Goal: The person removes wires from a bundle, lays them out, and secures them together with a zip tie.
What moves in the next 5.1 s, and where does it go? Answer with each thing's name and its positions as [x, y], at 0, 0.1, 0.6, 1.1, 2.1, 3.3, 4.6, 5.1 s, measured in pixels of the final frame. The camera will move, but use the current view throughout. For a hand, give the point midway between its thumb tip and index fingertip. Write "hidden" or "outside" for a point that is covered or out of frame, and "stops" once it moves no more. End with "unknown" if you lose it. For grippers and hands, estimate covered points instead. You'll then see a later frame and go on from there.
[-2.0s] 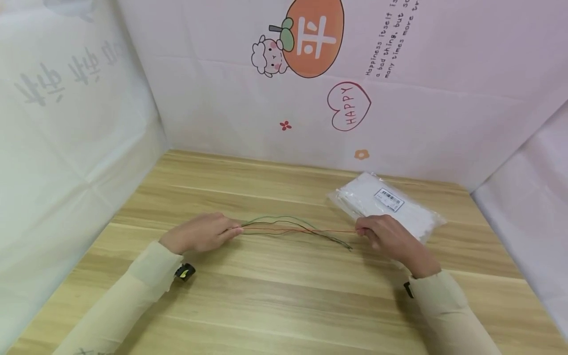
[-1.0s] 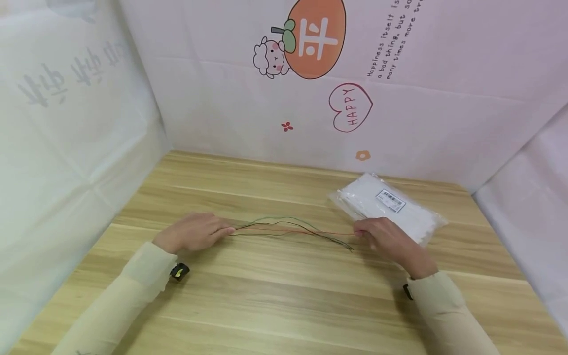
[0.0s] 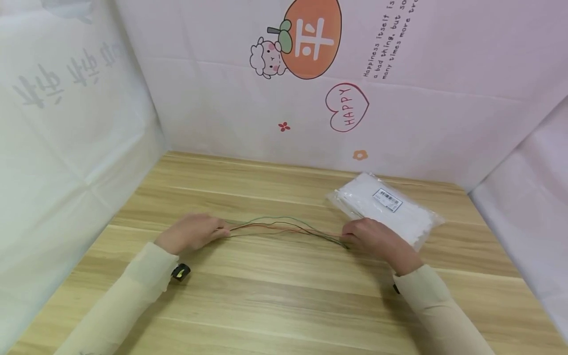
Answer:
left hand: [230, 238] [225, 238] [226, 231] [260, 235] [294, 240] [275, 237] [238, 238] [230, 235]
right hand: [349, 243] [350, 243] [341, 239] [313, 235] [307, 235] [337, 229] [356, 230] [357, 235]

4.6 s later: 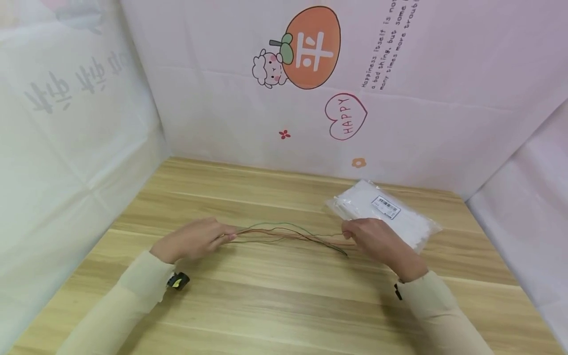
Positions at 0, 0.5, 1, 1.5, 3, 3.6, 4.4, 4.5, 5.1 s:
left hand: [238, 242] [231, 239] [234, 241] [229, 241] [244, 240] [278, 242] [290, 245] [287, 245] [280, 250]
right hand: [355, 235] [356, 240] [357, 244] [347, 245] [335, 240] [306, 239] [301, 239] [307, 236] [308, 244]

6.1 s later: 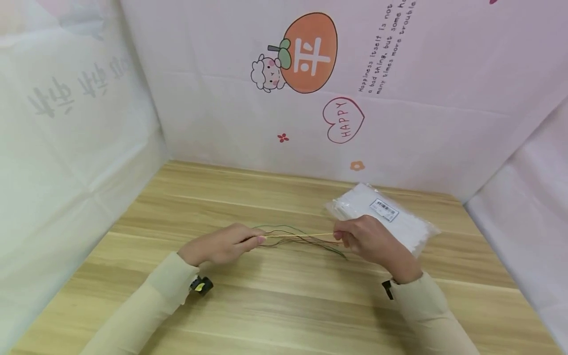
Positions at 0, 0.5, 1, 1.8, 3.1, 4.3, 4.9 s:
yellow wire: [299, 236] [297, 230] [293, 235] [294, 235] [288, 234] [291, 222] [291, 222]
left hand: [262, 245] [263, 243] [256, 232] [238, 241] [231, 241] [243, 242] [274, 246]
right hand: [345, 238] [341, 246] [339, 249] [362, 240] [345, 248] [336, 244] [308, 245]

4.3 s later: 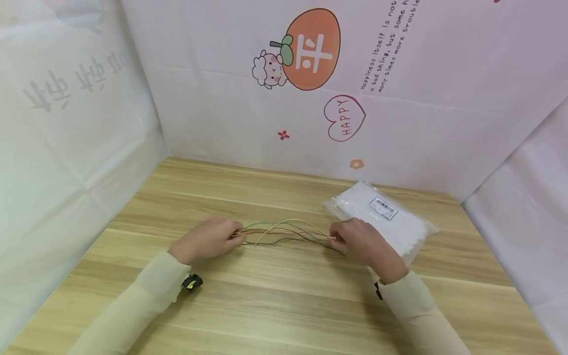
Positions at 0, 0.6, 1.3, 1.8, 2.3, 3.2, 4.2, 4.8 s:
left hand: [243, 240] [275, 244] [293, 247] [300, 245] [294, 240] [248, 240] [237, 243] [237, 238]
right hand: [336, 243] [309, 243] [305, 241] [305, 241] [315, 242] [349, 234] [347, 244] [340, 247]

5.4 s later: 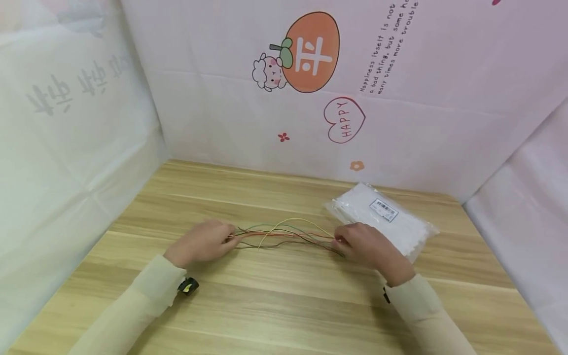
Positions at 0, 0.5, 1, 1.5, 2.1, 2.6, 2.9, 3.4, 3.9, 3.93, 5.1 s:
yellow wire: hidden hidden hidden [280, 244] [279, 247] [283, 250] [284, 245] [288, 248] [293, 244] [293, 244] [288, 237]
left hand: [238, 243] [261, 245] [284, 250] [287, 252] [287, 256] [288, 253] [287, 249] [282, 258] [270, 255] [270, 255] [247, 239]
right hand: [342, 247] [319, 247] [294, 247] [290, 247] [291, 250] [292, 249] [300, 244] [303, 249] [327, 244] [327, 244] [337, 245]

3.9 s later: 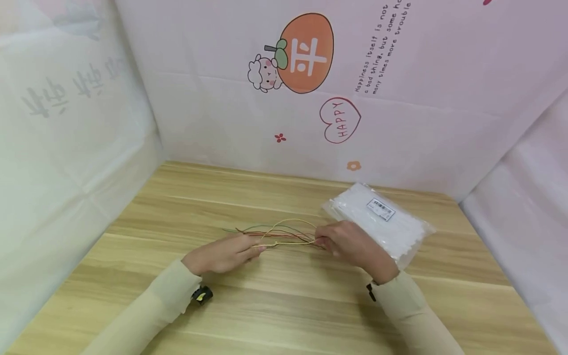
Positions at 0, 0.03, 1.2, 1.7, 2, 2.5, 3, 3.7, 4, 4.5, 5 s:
left hand: [267, 255] [267, 255] [244, 240] [228, 243] [229, 244] [229, 243] [233, 244] [237, 241] [232, 240] [243, 243] [265, 244]
right hand: [323, 244] [324, 244] [333, 244] [338, 245] [337, 245] [338, 247] [338, 248] [333, 249] [340, 248] [349, 235] [325, 240]

